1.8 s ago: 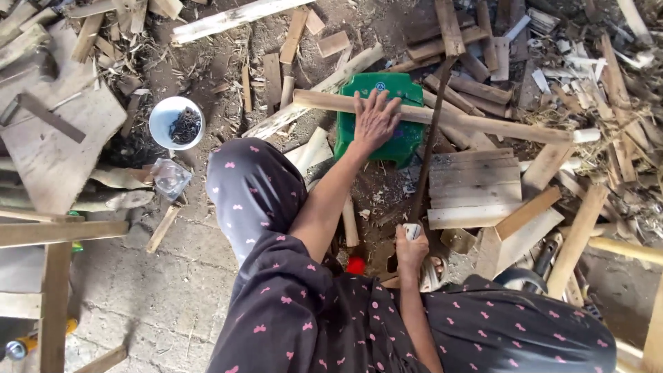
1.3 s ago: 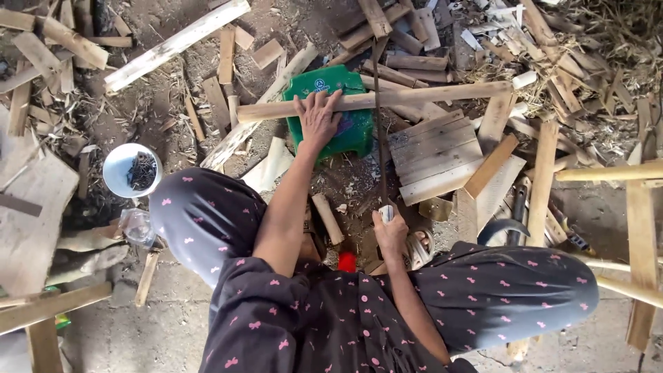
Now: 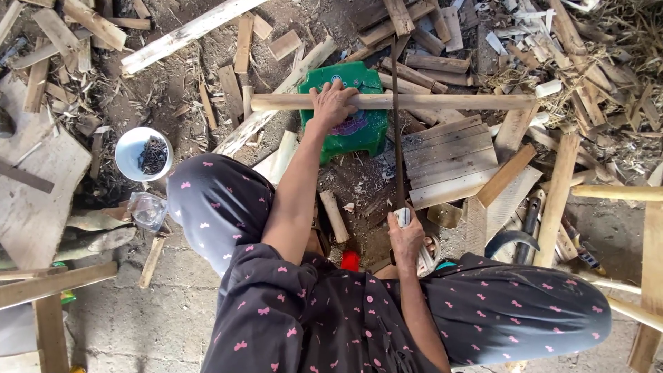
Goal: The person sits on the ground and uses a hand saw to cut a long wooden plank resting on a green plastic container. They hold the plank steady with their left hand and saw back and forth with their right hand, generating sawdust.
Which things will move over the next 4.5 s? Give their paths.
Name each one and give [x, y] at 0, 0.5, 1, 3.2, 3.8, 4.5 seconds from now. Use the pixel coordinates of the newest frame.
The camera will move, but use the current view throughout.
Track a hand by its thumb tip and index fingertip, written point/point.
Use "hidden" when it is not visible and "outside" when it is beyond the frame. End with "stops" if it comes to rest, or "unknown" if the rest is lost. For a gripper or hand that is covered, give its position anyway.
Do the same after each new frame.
left hand: [355, 108]/[355, 90] [363, 108]/[357, 92] [365, 92]/[363, 90] unknown

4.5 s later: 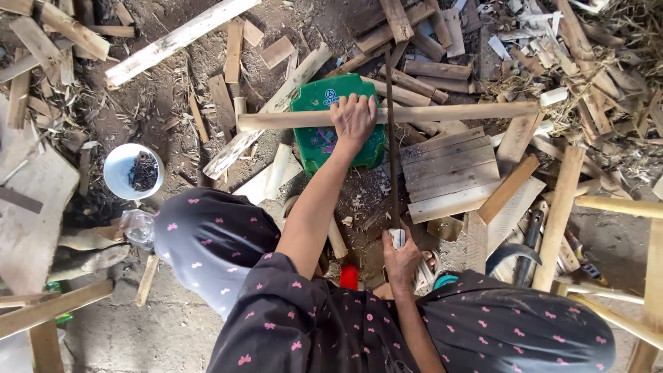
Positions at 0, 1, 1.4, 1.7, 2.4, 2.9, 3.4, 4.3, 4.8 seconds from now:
hand saw with white handle: [392, 150] [395, 150] [396, 149] [393, 107] [390, 156] [388, 125] [390, 126] [391, 139] [390, 144]
left hand: [371, 96]/[364, 105] [370, 104]/[366, 114] [369, 104]/[366, 115] [370, 105]/[366, 115] [370, 106]/[365, 113] [371, 110]/[367, 117] stops
right hand: [386, 232]/[398, 222] [386, 234]/[398, 233] [383, 230]/[394, 231] [386, 201]/[401, 200] [388, 240]/[404, 216] [392, 204]/[404, 177] [390, 210]/[405, 186] [386, 219]/[400, 203] [384, 223]/[398, 208]

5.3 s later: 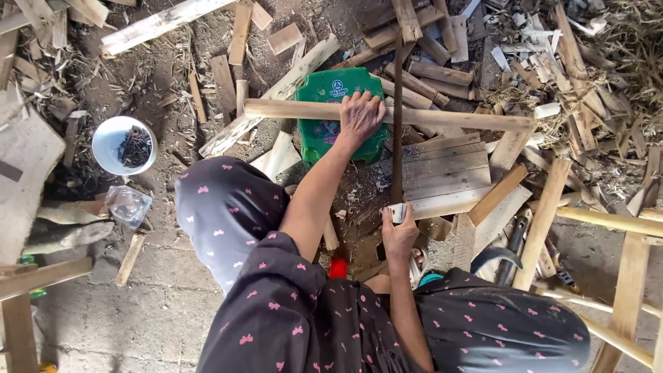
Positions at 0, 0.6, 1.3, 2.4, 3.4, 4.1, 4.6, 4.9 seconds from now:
right hand: [382, 209]/[398, 201] [384, 210]/[399, 197] [385, 213]/[398, 202] [383, 200]/[403, 193] [392, 198]/[412, 176] [384, 198]/[398, 188] stops

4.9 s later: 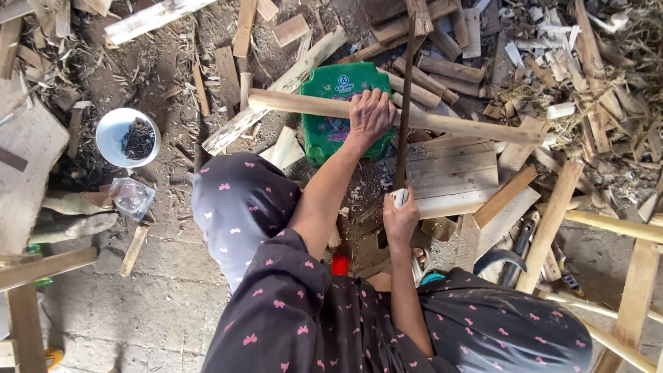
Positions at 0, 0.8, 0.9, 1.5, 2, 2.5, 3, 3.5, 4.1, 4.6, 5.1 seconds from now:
hand saw with white handle: [405, 116] [405, 117] [405, 117] [405, 119] [409, 112] [408, 102] [404, 99] [404, 138] [402, 134] [411, 99] [408, 97]
right hand: [386, 196]/[403, 187] [385, 198]/[402, 186] [384, 198]/[401, 186] [385, 197]/[402, 186] [385, 192]/[402, 187] [387, 186]/[400, 182] [391, 182]/[400, 182] [382, 216]/[400, 207] [383, 212]/[392, 216] [389, 187]/[402, 189] [385, 189]/[398, 189]

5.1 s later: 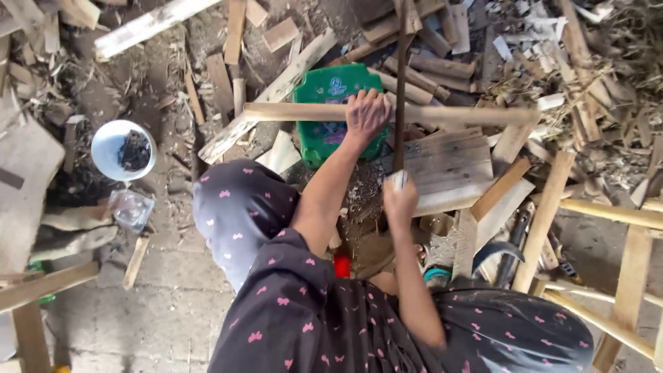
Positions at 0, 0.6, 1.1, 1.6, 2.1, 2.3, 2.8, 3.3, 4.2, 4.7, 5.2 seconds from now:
hand saw with white handle: [401, 95] [400, 134] [400, 134] [399, 101] [402, 105] [400, 132] [402, 102] [402, 107] [398, 114] [400, 109] [403, 89]
right hand: [384, 187]/[396, 186] [383, 217]/[392, 219] [381, 217]/[398, 204] [386, 186]/[403, 181] [389, 192]/[402, 189] [389, 209]/[394, 213] [381, 187]/[395, 186] [388, 190]/[398, 189] [379, 196]/[389, 197] [387, 193]/[396, 196] [389, 178]/[399, 182]

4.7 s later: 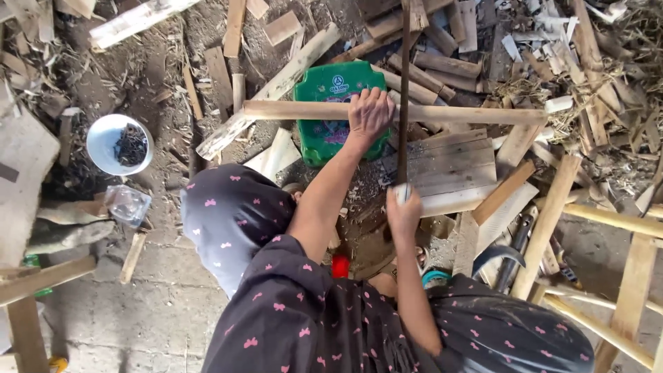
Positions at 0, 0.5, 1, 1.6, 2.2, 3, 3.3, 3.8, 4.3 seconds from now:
long wooden plank: [395, 113] [398, 113] [397, 113] [396, 112] [395, 108] [401, 102] [414, 100] [420, 102] [414, 104]
hand saw with white handle: [404, 106] [407, 85] [407, 98] [403, 132] [404, 84] [401, 132] [409, 139] [410, 141] [404, 139]
left hand: [388, 96]/[383, 102] [389, 95]/[384, 103] [387, 90]/[384, 100] [385, 89]/[382, 99] [388, 88]/[383, 99] [382, 102]/[375, 91] [361, 116]/[365, 85] [358, 124]/[361, 91] [362, 114]/[360, 87]
right hand: [388, 192]/[397, 194] [390, 177]/[400, 181] [385, 187]/[400, 191] [386, 208]/[398, 210] [385, 168]/[399, 167] [381, 212]/[395, 198] [387, 215]/[403, 199] [387, 215]/[404, 202] [382, 212]/[397, 198]

